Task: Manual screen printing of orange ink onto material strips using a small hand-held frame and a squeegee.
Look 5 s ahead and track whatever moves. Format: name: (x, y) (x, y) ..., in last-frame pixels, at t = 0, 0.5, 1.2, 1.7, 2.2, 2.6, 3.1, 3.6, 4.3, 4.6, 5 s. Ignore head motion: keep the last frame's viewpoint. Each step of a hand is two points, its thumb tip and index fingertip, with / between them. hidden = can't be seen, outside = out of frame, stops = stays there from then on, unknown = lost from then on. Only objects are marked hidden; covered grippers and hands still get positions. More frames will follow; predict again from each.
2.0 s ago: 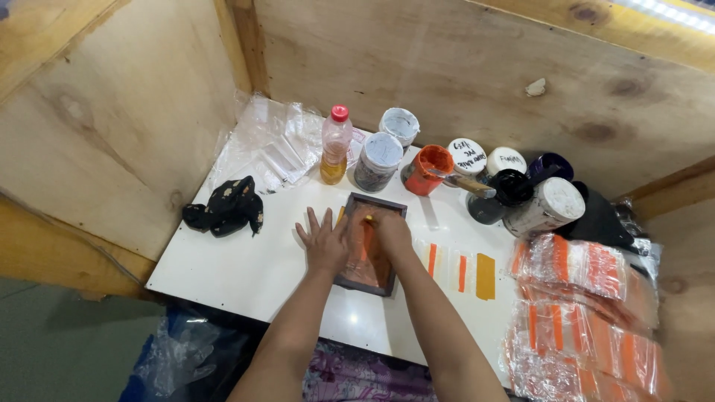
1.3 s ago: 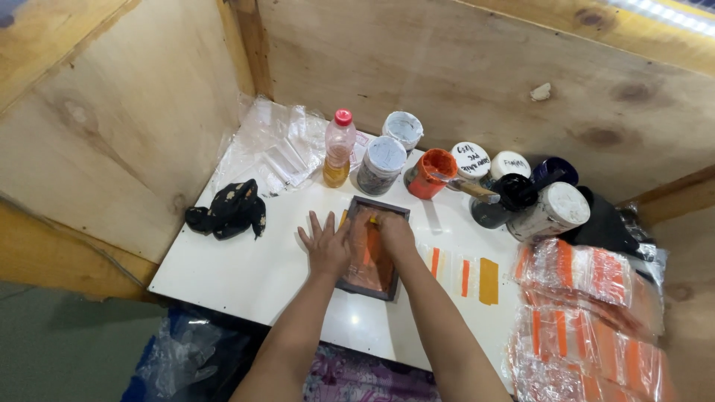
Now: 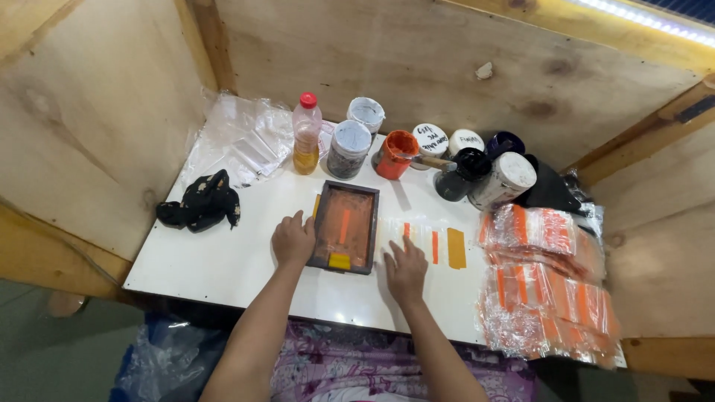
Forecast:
small dark screen-printing frame with orange mesh: (344, 227) (344, 227) (344, 227) (344, 218) (275, 225) (264, 235) stops
small yellow squeegee: (340, 261) (340, 261) (337, 261) (333, 253) (267, 263) (260, 273) stops
black floral cloth: (202, 202) (202, 202) (202, 202) (202, 202) (202, 202) (202, 202) (202, 202) (202, 202) (193, 209) (199, 259) (380, 315)
left hand: (311, 218)/(301, 215) (322, 226)/(311, 215) (317, 230)/(311, 217) (314, 221)/(311, 219) (245, 227)/(239, 222) (261, 220)/(251, 213) (328, 247)/(331, 234) (318, 230)/(318, 214) (161, 218)/(164, 218) (199, 230)/(206, 222) (374, 248)/(378, 252)
right hand: (385, 253)/(390, 242) (391, 251)/(385, 244) (392, 255)/(383, 249) (393, 255)/(383, 248) (390, 251)/(388, 239) (425, 266)/(422, 254) (455, 260)/(446, 257) (454, 262)/(450, 254) (384, 252)/(382, 243) (373, 259)/(371, 250) (386, 270)/(377, 268)

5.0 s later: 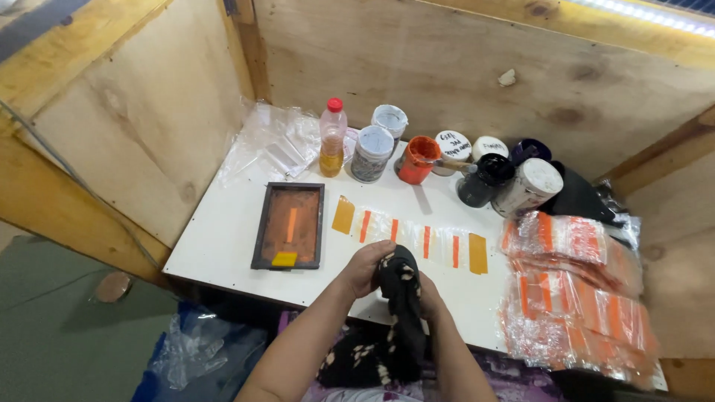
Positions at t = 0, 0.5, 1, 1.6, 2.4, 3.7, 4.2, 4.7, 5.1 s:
black floral cloth: (400, 313) (410, 307) (396, 321) (394, 327) (391, 318) (390, 303) (379, 320) (374, 304) (365, 317)
left hand: (395, 243)/(398, 248) (373, 266)/(372, 272) (385, 273)/(376, 251) (387, 279)/(374, 252) (390, 279)/(374, 251) (388, 262)/(386, 256) (369, 240)/(359, 226) (355, 242)/(355, 247) (354, 242)/(342, 230)
right hand: (408, 270)/(399, 269) (462, 265)/(444, 259) (392, 260)/(395, 233) (383, 274)/(367, 250) (386, 243)/(374, 228) (398, 245)/(395, 246) (361, 273)/(359, 269) (383, 248)/(378, 238) (354, 263)/(352, 257)

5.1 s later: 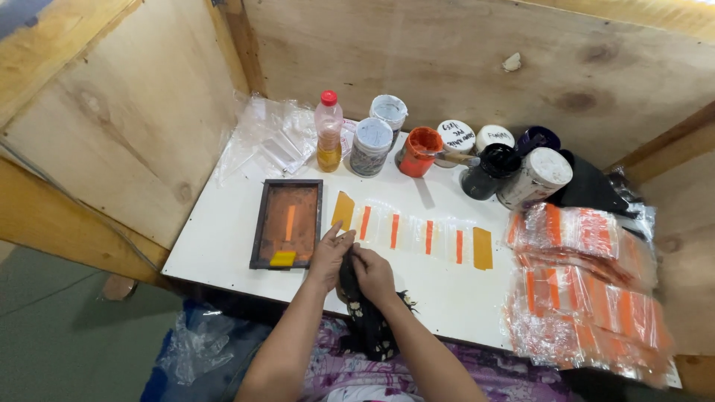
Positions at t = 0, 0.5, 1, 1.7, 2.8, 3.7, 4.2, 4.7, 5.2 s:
black floral cloth: (364, 313) (364, 308) (351, 298) (348, 301) (348, 295) (363, 295) (383, 289) (391, 289) (391, 296)
left hand: (353, 237)/(341, 224) (347, 227)/(354, 228) (344, 236)/(351, 241) (344, 232)/(349, 238) (350, 217)/(352, 221) (380, 236)/(385, 236) (415, 261)/(412, 246) (380, 237)/(386, 236) (392, 255)/(405, 247)
right hand: (354, 257)/(351, 251) (354, 259)/(351, 257) (364, 255)/(355, 240) (359, 256)/(354, 241) (358, 257)/(354, 240) (387, 248)/(395, 230) (438, 253)/(436, 249) (419, 272)/(422, 274) (416, 264)/(414, 272)

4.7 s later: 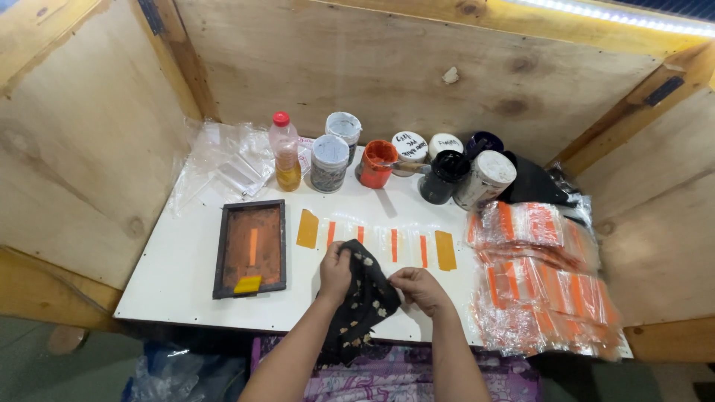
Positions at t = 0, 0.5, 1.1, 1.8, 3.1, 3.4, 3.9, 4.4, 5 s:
black floral cloth: (362, 301) (363, 308) (401, 325) (392, 341) (381, 331) (380, 328) (384, 319) (404, 327) (413, 327)
left hand: (346, 250)/(353, 248) (360, 267)/(372, 257) (406, 303)/(409, 285) (393, 290)/(376, 264) (377, 286)/(364, 262) (376, 285)/(364, 260) (379, 280)/(368, 254) (408, 296)/(399, 268) (419, 293)/(403, 261)
right hand: (388, 281)/(391, 282) (385, 273)/(384, 281) (411, 259)/(427, 235) (385, 276)/(366, 264) (368, 280)/(350, 255) (359, 254)/(347, 239) (374, 228)/(372, 212) (409, 275)/(404, 258) (406, 265)/(400, 253)

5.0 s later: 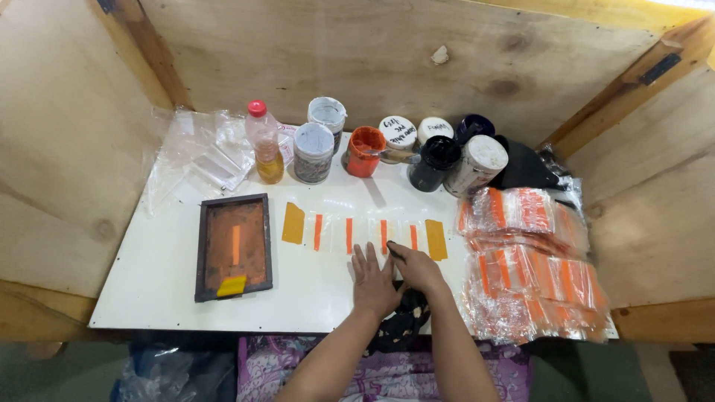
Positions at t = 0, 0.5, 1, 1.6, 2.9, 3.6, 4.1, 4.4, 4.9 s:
black floral cloth: (403, 318) (400, 326) (403, 324) (412, 322) (404, 319) (428, 322) (406, 320) (405, 321) (396, 325)
left hand: (409, 286)/(392, 252) (404, 290)/(385, 265) (395, 285)/(392, 261) (414, 289)/(401, 258) (407, 284)/(395, 256) (433, 294)/(421, 263) (402, 284)/(380, 251) (398, 284)/(378, 250) (354, 284)/(335, 252)
right hand: (395, 257)/(388, 244) (389, 268)/(374, 255) (387, 237)/(378, 227) (420, 267)/(405, 253) (407, 235)/(391, 220) (437, 266)/(431, 247) (399, 240)/(389, 224) (411, 241)/(394, 217) (370, 243)/(363, 227)

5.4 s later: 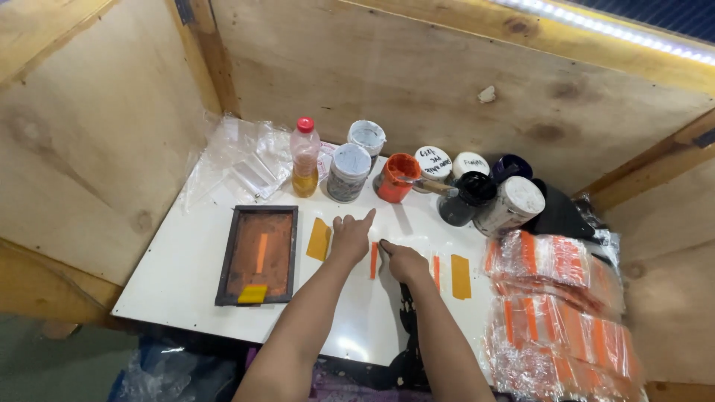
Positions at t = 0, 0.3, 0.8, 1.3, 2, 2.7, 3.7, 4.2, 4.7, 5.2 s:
black floral cloth: (407, 346) (406, 348) (409, 356) (410, 358) (417, 357) (419, 358) (413, 345) (414, 346) (451, 368) (435, 374)
left hand: (357, 235)/(374, 213) (371, 227)/(370, 226) (368, 233)/(367, 231) (372, 238)/(369, 230) (373, 240)/(369, 232) (369, 242)/(361, 231) (335, 235)/(330, 230) (334, 236)/(329, 230) (367, 259)/(365, 256) (434, 324)/(420, 286)
right hand: (393, 257)/(382, 244) (399, 260)/(382, 243) (399, 263)/(383, 250) (402, 264)/(384, 249) (401, 283)/(384, 268) (379, 284)/(366, 272) (366, 284)/(352, 268) (365, 301)/(348, 290) (460, 318)/(458, 298) (426, 289)/(414, 281)

